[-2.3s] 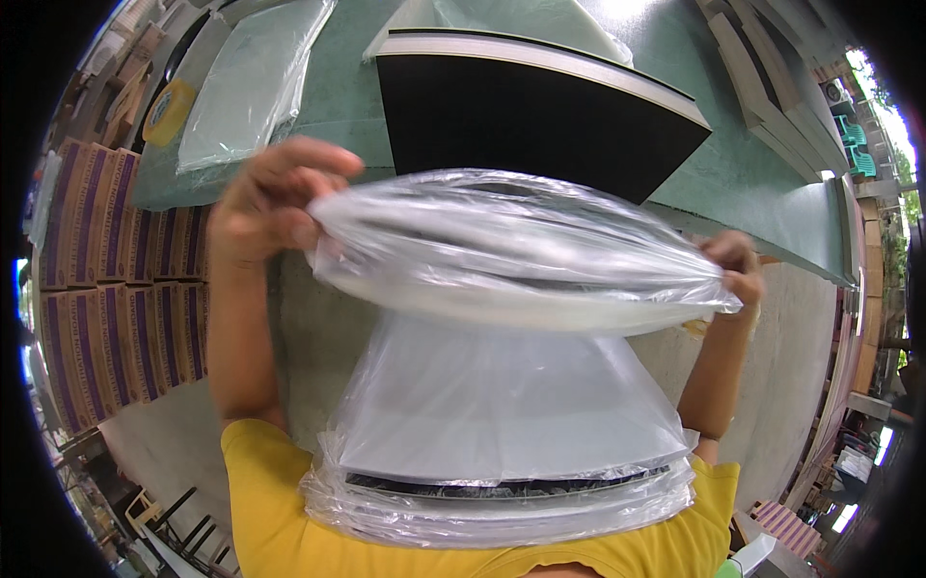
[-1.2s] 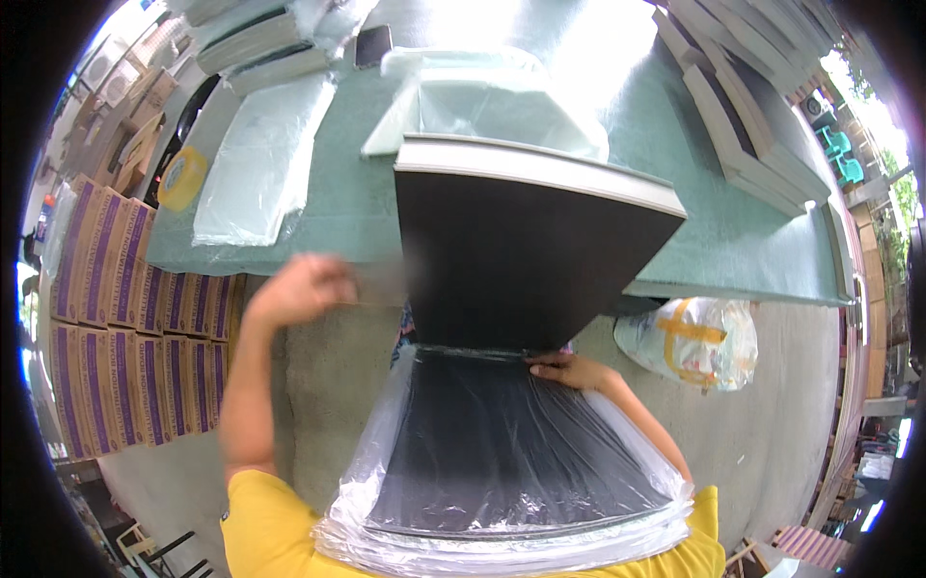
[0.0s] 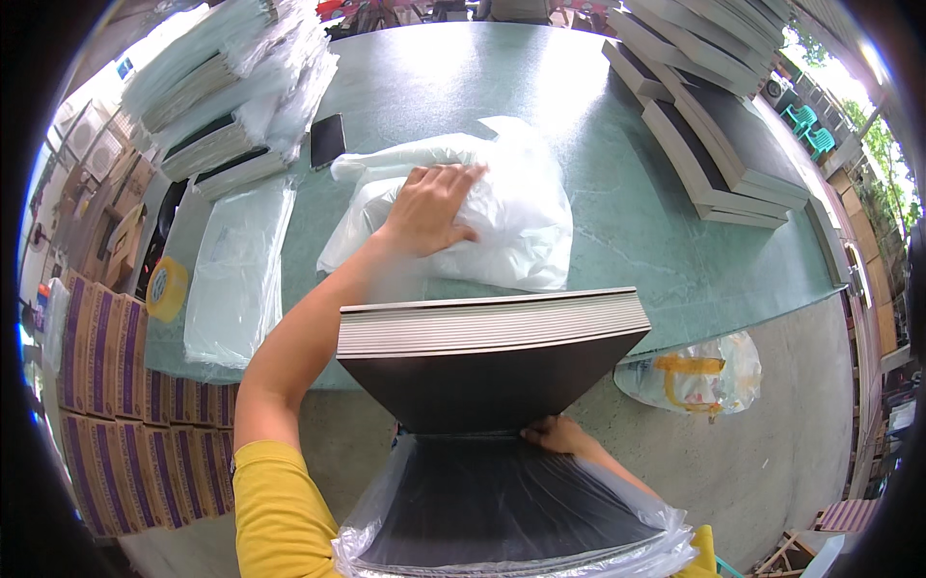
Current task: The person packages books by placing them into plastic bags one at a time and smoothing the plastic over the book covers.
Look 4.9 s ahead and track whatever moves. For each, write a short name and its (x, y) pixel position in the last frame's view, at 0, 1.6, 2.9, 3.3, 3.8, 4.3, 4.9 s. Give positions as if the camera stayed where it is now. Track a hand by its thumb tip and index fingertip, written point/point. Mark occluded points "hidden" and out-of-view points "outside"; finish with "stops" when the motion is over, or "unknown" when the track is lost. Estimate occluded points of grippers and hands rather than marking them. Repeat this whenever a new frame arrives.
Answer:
thin black-and-white book: (499, 503) (491, 576) stops
clear plastic bag: (499, 520) outside stops
clear plastic bag: hidden (458, 441) (434, 417) (443, 409) (451, 408) (462, 405) (512, 437)
large white plastic bag pack: (463, 214) (427, 270) stops
left hand: (464, 203)/(469, 167) (401, 411)/(413, 405) (476, 454)/(454, 450) (456, 455)/(448, 446) (476, 480)/(470, 457) (500, 439)/(475, 431) (446, 434)/(452, 423)
right hand: (521, 435)/(525, 432) (535, 470)/(507, 451) (494, 468)/(496, 441) (500, 440)/(502, 426) (524, 473)/(524, 442) (526, 458)/(534, 455) (648, 396)/(626, 400)

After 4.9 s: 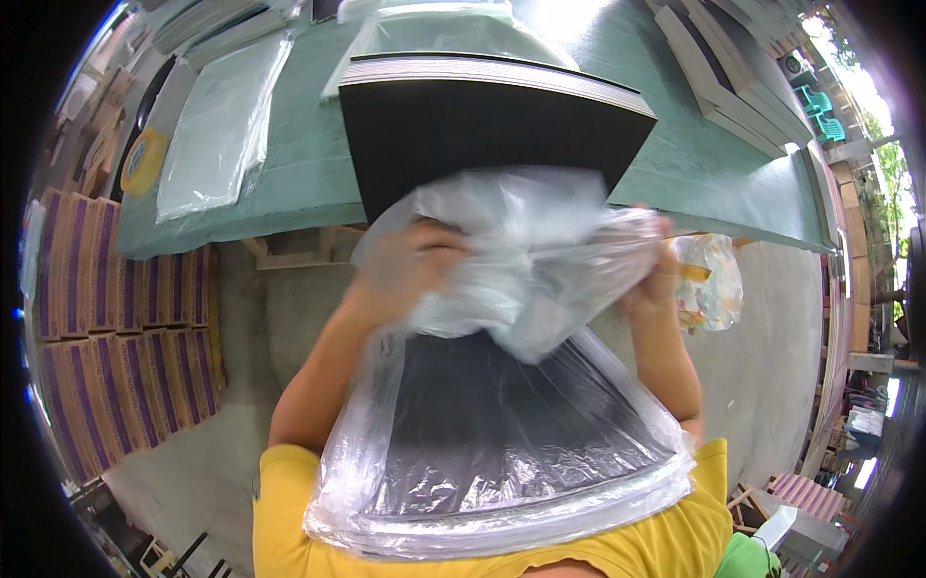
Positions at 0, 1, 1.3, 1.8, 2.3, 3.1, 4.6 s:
thin black-and-white book: (492, 137) (492, 137) (492, 137) (492, 137) (492, 137) (479, 234) (497, 409)
clear plastic bag: (514, 260) (424, 240) (482, 203) (526, 342) (464, 288) (490, 191) (499, 436)
clear plastic bag: hidden (235, 172) (297, 170) (306, 206) (300, 187) (240, 149) (426, 265)
left hand: (436, 262)/(443, 253) (320, 203)/(306, 194) (480, 240)/(478, 259) (408, 351)/(427, 329) (344, 307)/(353, 291) (292, 179)/(326, 122) (414, 143)/(428, 162)
right hand: (661, 223)/(639, 224) (541, 249)/(543, 274) (514, 251)/(520, 234) (573, 407)/(550, 406) (551, 364)/(557, 343) (681, 219)/(672, 162) (459, 302)/(473, 302)

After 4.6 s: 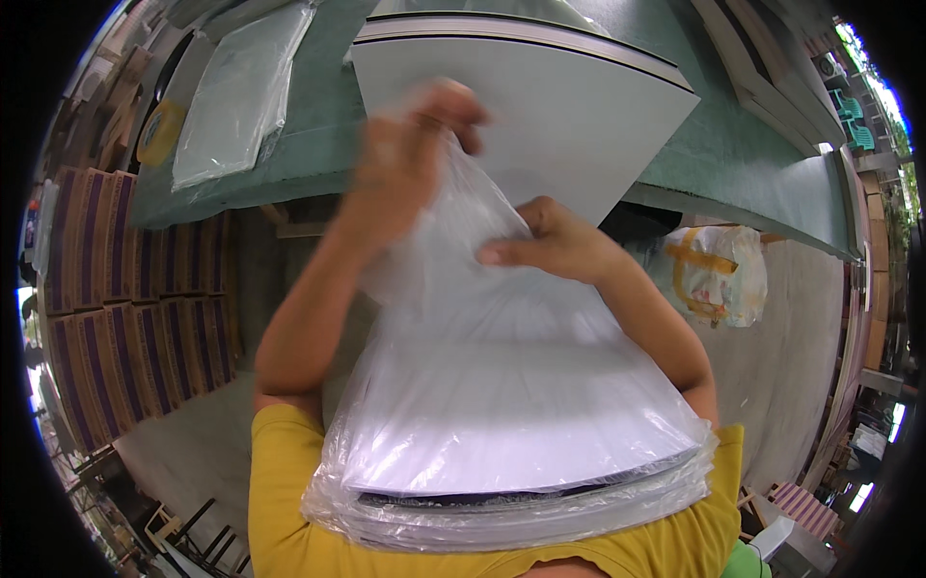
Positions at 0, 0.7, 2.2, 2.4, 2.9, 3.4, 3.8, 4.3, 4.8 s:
clear plastic bag: (456, 231) (482, 255) (520, 257) (472, 245) (513, 187) (499, 239) (517, 288) (443, 308) (458, 239)
left hand: (452, 101)/(465, 124) (475, 230)/(460, 200) (500, 247)/(480, 254) (374, 161)/(361, 174) (488, 192)/(462, 142) (489, 145)/(518, 177) (475, 349)/(489, 340) (369, 228)/(371, 231) (311, 265)/(310, 267)
right hand: (488, 274)/(502, 275) (550, 322)/(564, 305) (585, 207)/(577, 236) (574, 239)/(576, 246) (579, 251)/(581, 259) (531, 334)/(509, 317) (562, 334)/(550, 302) (583, 458)/(593, 433) (605, 309)/(595, 295)

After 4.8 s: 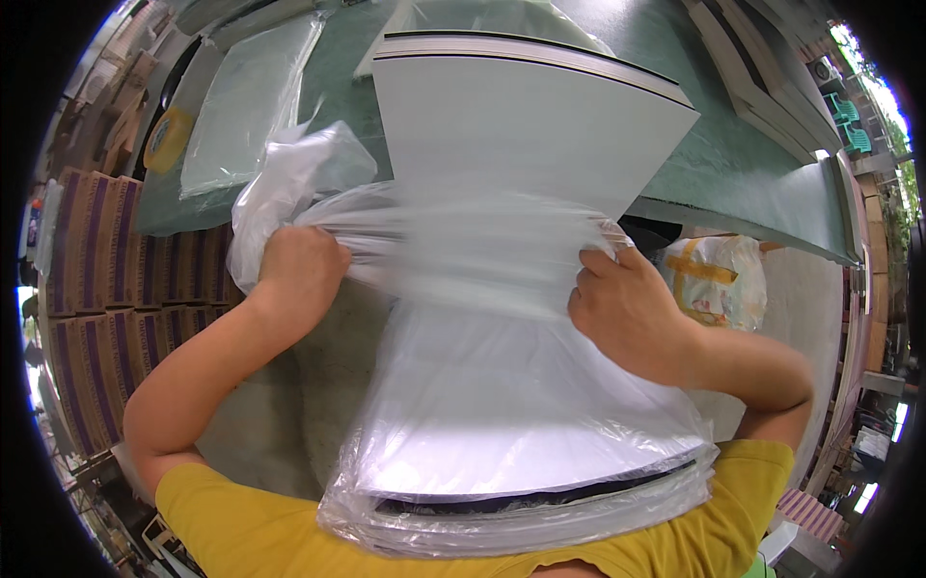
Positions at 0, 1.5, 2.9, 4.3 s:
thin black-and-white book: (521, 144) (509, 211) (514, 396) (536, 433)
clear plastic bag: (463, 253) (510, 189) (517, 422) (533, 474)
clear plastic bag: (289, 173) (362, 319) (371, 302) (510, 306)
left hand: (318, 282)/(317, 283) (382, 269)/(390, 270) (417, 304)/(415, 300) (470, 210)/(483, 188)
right hand: (607, 315)/(597, 302) (579, 283)/(579, 286) (587, 294)/(578, 298) (526, 260)/(518, 173)

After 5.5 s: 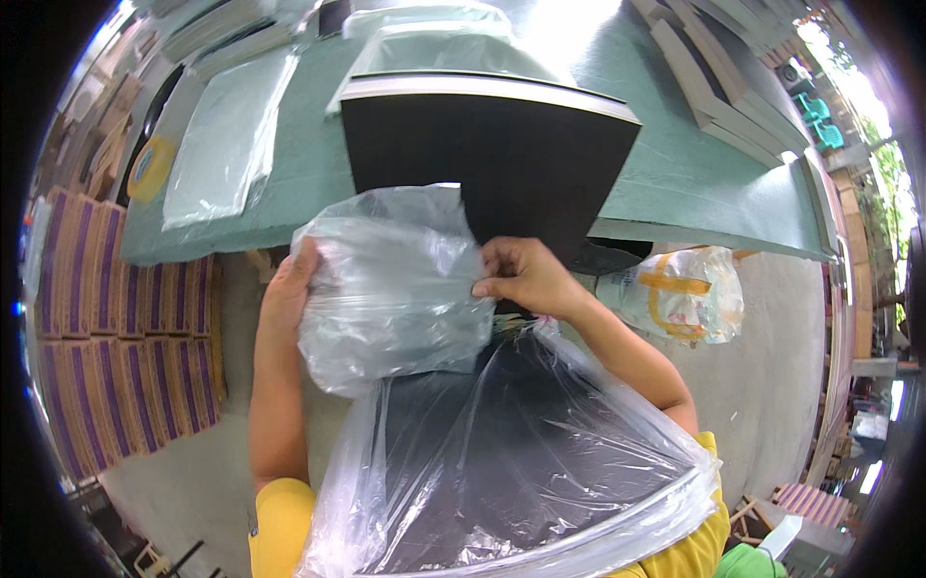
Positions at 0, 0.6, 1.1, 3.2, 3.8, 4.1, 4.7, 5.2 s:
thin black-and-white book: (506, 166) (506, 166) (506, 166) (506, 166) (506, 166) (506, 166) (471, 226) (481, 336)
clear plastic bag: (394, 289) (405, 230) (435, 264) (477, 353) (442, 275) (419, 303) (463, 137) (481, 342)
clear plastic bag: hidden hidden hidden (353, 245) (301, 202) (296, 189) (339, 253) (347, 273)
left hand: (321, 245)/(339, 243) (472, 264)/(445, 194) (495, 284)/(489, 265) (385, 412)/(392, 398) (330, 332)/(334, 327) (335, 341)/(330, 338) (325, 156)/(360, 93) (349, 326)/(364, 307)
right hand: (476, 290)/(473, 271) (458, 241)/(467, 252) (521, 240)/(512, 252) (538, 357)/(533, 337) (556, 291)/(552, 273) (531, 306)/(524, 300) (662, 201)/(642, 125) (574, 314)/(555, 305)

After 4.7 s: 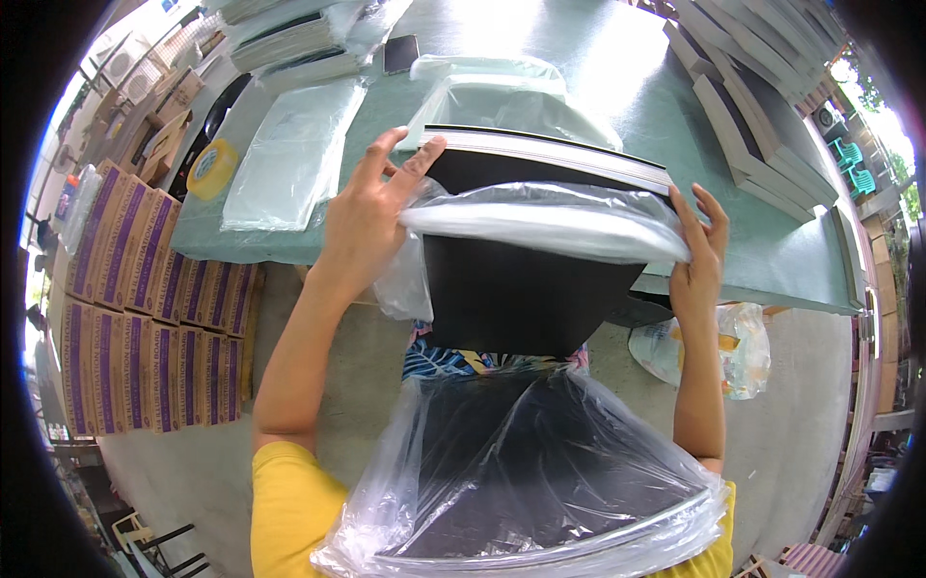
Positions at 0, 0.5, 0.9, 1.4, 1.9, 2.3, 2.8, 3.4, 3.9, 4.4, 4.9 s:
thin black-and-white book: (528, 275) (520, 372) (516, 444) stops
clear plastic bag: (543, 220) (520, 377) (513, 466) stops
clear plastic bag: (402, 282) (401, 300) (390, 310) (401, 297) (501, 297) (491, 320) (537, 323) (544, 344) (537, 335) (539, 326) (489, 329)
left hand: (397, 193)/(435, 142) (397, 349)/(413, 334) (398, 361)/(403, 346) (525, 328)/(519, 333) (470, 256)/(461, 261) (462, 280)/(450, 279) (539, 335)/(519, 331) (542, 325)/(527, 330) (524, 309)/(507, 318) (533, 324)/(513, 321) (452, 320)/(439, 320)
right hand: (693, 259)/(679, 189) (605, 361)/(589, 351) (633, 323)/(625, 314) (508, 395)/(521, 372) (541, 380)/(536, 351) (545, 327)/(551, 324) (536, 295)/(539, 317) (546, 281)/(551, 310) (552, 312)/(538, 292) (564, 303)/(558, 328) (554, 285)/(545, 321)

